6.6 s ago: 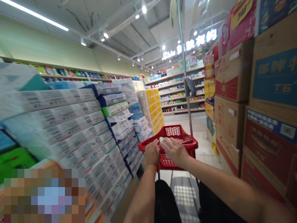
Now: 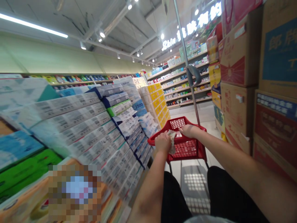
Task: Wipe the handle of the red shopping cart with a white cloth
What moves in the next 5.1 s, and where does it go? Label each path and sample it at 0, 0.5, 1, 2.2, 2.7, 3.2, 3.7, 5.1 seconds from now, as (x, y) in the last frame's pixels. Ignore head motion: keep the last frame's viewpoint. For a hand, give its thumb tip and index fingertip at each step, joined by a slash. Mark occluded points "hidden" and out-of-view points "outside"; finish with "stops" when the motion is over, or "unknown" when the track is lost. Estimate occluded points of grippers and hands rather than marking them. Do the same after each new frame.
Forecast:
white cloth: (172, 142) (172, 141) (170, 141) hidden (168, 139) (168, 140) (165, 143) (166, 135)

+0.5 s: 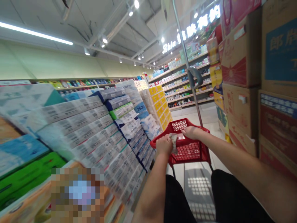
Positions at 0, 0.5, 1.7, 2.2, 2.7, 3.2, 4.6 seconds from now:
white cloth: (174, 142) (172, 142) hidden (170, 140) (170, 141) (167, 144) (168, 136)

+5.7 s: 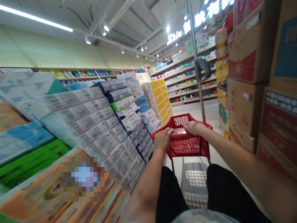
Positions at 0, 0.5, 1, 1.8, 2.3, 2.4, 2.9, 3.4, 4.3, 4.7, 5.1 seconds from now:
white cloth: (169, 133) (168, 133) (161, 135) (161, 135) (170, 127) (173, 124) (174, 129) (176, 131) (175, 133) (170, 132) (170, 133)
red shopping cart: (184, 136) (184, 136) (184, 136) (183, 136) (182, 137) (182, 137) (180, 138) stops

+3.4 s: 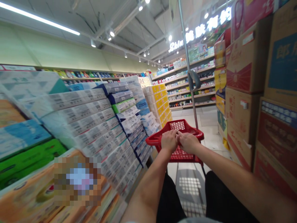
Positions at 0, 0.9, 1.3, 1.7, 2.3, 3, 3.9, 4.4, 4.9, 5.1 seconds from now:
white cloth: (176, 135) (174, 137) (169, 136) (170, 137) (174, 135) (176, 134) (174, 137) (174, 135) stops
left hand: (179, 135)/(177, 131) (165, 127)/(163, 121) (164, 133)/(164, 135) stops
right hand: (179, 144)/(175, 135) (174, 143)/(171, 129) (171, 143)/(169, 135) (172, 146)/(168, 137) (179, 139)/(173, 134) (178, 139)/(175, 133) (174, 140)/(171, 134) (175, 138)/(172, 132) unknown

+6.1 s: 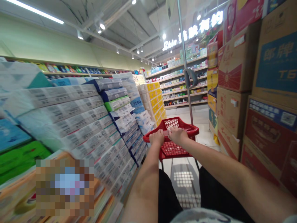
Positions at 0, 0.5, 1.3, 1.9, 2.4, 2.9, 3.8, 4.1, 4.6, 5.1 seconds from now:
white cloth: (170, 131) (173, 132) (176, 131) (177, 132) (172, 137) (174, 135) (172, 136) (172, 137) (172, 137) (170, 139)
left hand: (162, 130)/(161, 134) (162, 131)/(162, 134) (162, 132)/(162, 135) (163, 130)/(162, 133) (165, 131)/(165, 132) (168, 130)/(167, 134) (168, 131)/(167, 134) (167, 130)/(166, 133) (167, 131)/(166, 134) (165, 131)/(164, 134)
right hand: (169, 131)/(171, 130) (174, 134)/(172, 129) (176, 132)/(178, 131) (177, 131)/(180, 133) (172, 139)/(171, 132) (173, 133)/(178, 136) (172, 140)/(173, 134) (176, 143)/(170, 135) (176, 142)/(171, 134) (172, 143)/(168, 135)

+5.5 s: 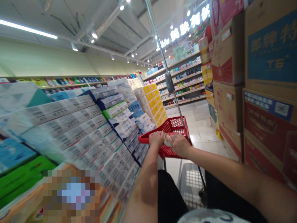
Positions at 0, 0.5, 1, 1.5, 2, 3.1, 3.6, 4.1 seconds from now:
white cloth: (168, 140) (167, 140) (171, 139) (170, 140) (175, 139) (172, 138) (176, 139) (179, 140)
right hand: (171, 144)/(166, 136) (171, 144)/(166, 136) (170, 138)/(173, 138) (171, 144)/(169, 137) (175, 137)/(174, 136) (174, 142)/(171, 137) (180, 141)/(175, 136) (181, 141)/(176, 135)

